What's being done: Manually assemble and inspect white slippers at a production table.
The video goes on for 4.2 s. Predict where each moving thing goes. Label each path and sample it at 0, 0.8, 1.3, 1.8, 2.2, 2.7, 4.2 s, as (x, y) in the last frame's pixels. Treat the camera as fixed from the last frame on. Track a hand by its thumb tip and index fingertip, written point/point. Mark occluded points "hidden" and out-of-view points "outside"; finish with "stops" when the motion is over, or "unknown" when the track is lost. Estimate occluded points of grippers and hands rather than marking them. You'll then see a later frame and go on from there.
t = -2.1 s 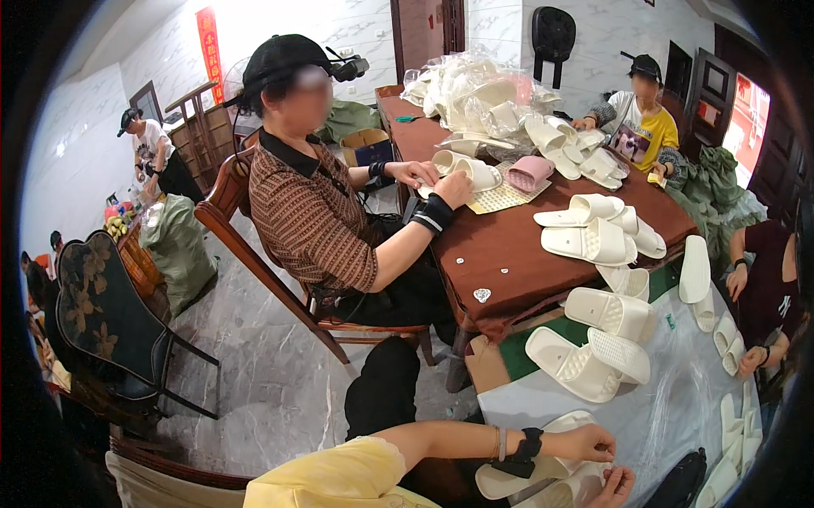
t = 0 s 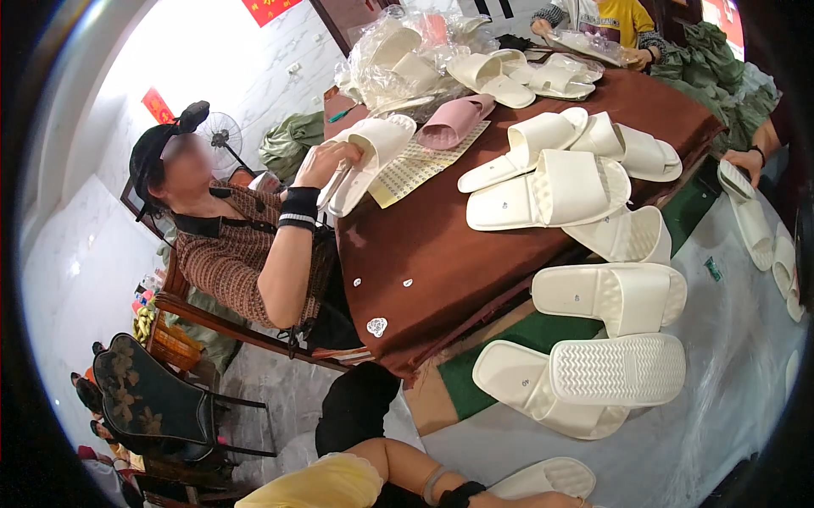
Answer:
thin clear plastic tie: hidden hidden outside (594, 507) (592, 503) (593, 506) outside
left hand: outside outside outside outside/(587, 503) (587, 502)/(590, 495) (586, 504)/(588, 498) outside/(588, 507)
right hand: outside outside outside outside outside/(604, 502) outside/(603, 507) outside

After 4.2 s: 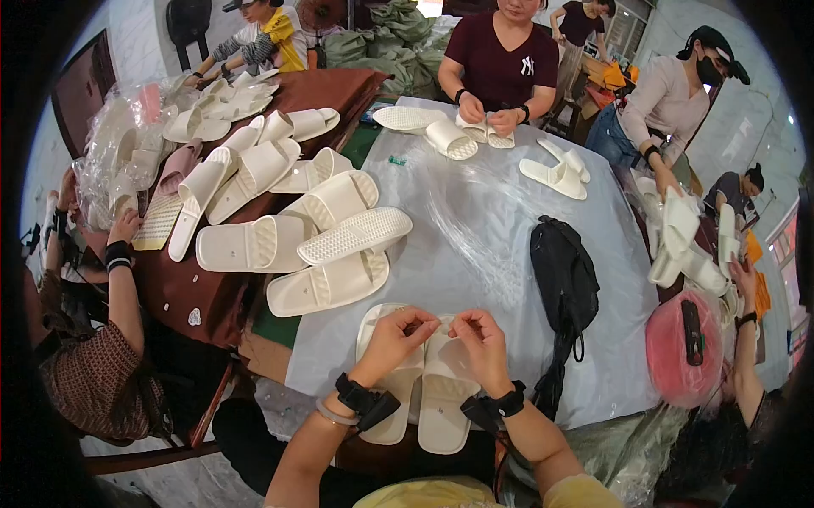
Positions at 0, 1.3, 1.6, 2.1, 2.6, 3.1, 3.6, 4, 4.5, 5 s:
thin clear plastic tie: (445, 325) (453, 323) (457, 317) (459, 315) (459, 318) (457, 317) (458, 318) (457, 318) (455, 323) (444, 326)
left hand: (433, 326)/(434, 324) (445, 321)/(442, 317) stops
right hand: (455, 325)/(456, 320) (466, 318)/(466, 318) (469, 314)/(469, 314) (472, 310)/(470, 310) (471, 312)/(467, 312) (463, 319)/(464, 316) (460, 326)/(467, 313) (465, 316)/(465, 318) (465, 322)/(465, 325) (452, 330)/(450, 326)

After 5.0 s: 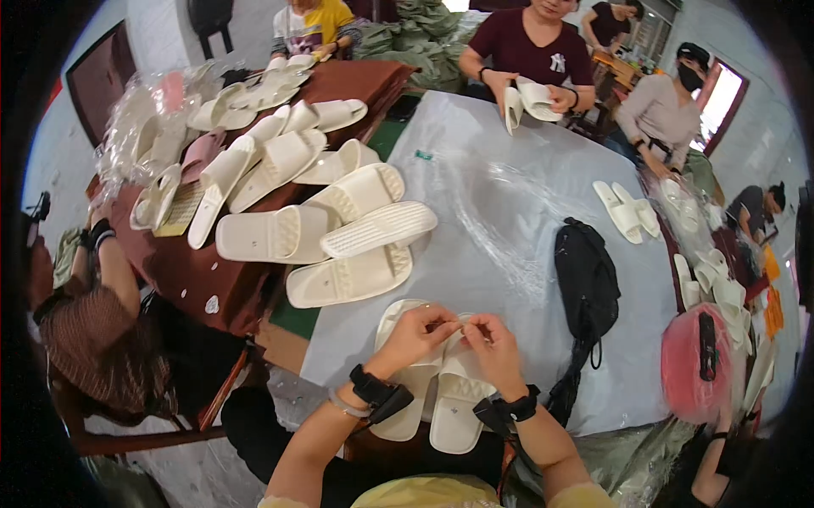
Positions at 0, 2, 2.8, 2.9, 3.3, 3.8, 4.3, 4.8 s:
left hand: (456, 326)/(454, 325) (451, 307)/(451, 308) (449, 310)/(448, 311) (449, 312)/(449, 311) (448, 310)/(448, 308) (449, 310)/(448, 309) (454, 311)/(453, 311) (438, 302)/(434, 305)

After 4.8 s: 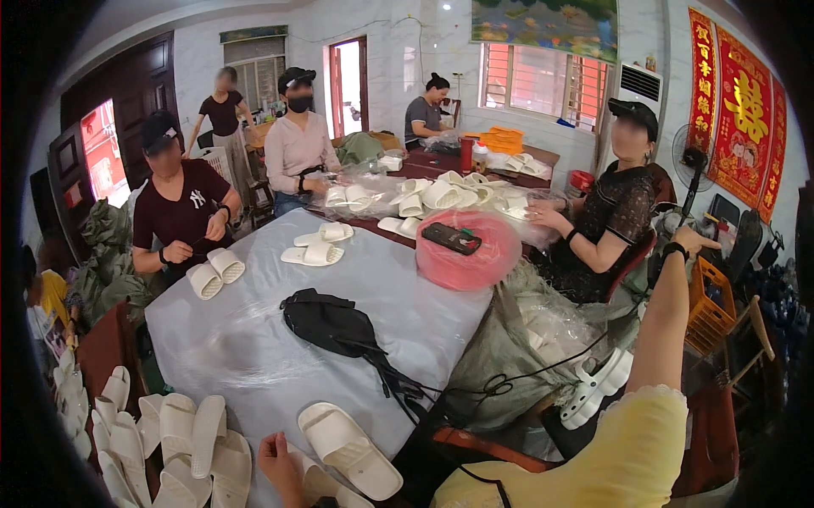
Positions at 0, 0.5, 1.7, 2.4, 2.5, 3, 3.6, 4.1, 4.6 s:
left hand: (279, 436)/(282, 439) (278, 435)/(281, 439) (278, 435)/(282, 438) (280, 435)/(283, 439) (279, 435)/(283, 439) (279, 436)/(282, 439) (279, 436)/(282, 440) (280, 439)/(282, 441) (298, 438)/(297, 435)
right hand: (690, 229)/(717, 248) (683, 232)/(712, 254) (675, 235)/(703, 247) (666, 238)/(696, 247) (665, 238)/(695, 247) (660, 237)/(688, 245) (659, 238)/(688, 247) (634, 223)/(644, 226) (372, 409)/(353, 395)

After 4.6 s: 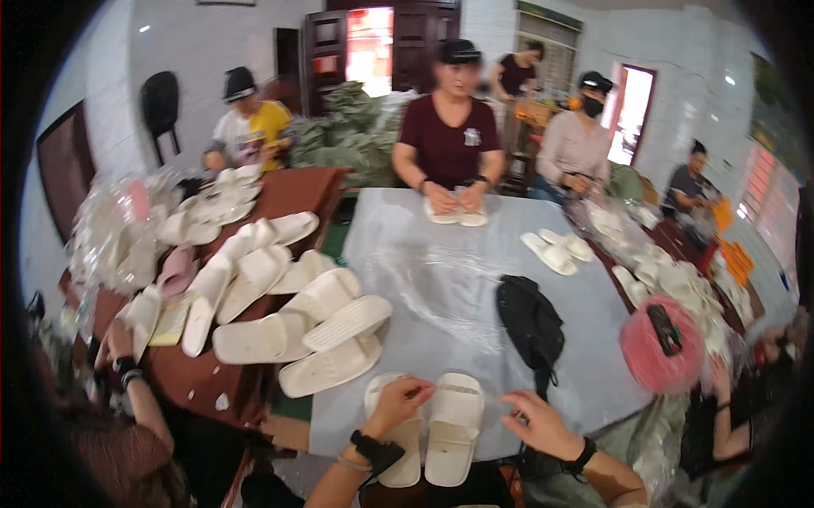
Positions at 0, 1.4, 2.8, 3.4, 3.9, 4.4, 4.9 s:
pair of white slippers: (425, 432) (425, 432) (425, 432) (422, 447) (596, 279) (608, 277) (608, 277)
left hand: (427, 386)/(426, 383) (434, 378)/(430, 375) (424, 385)/(422, 382) (411, 388)/(409, 378) (370, 418)/(368, 412) (381, 422)/(368, 406) (379, 423)/(367, 408)

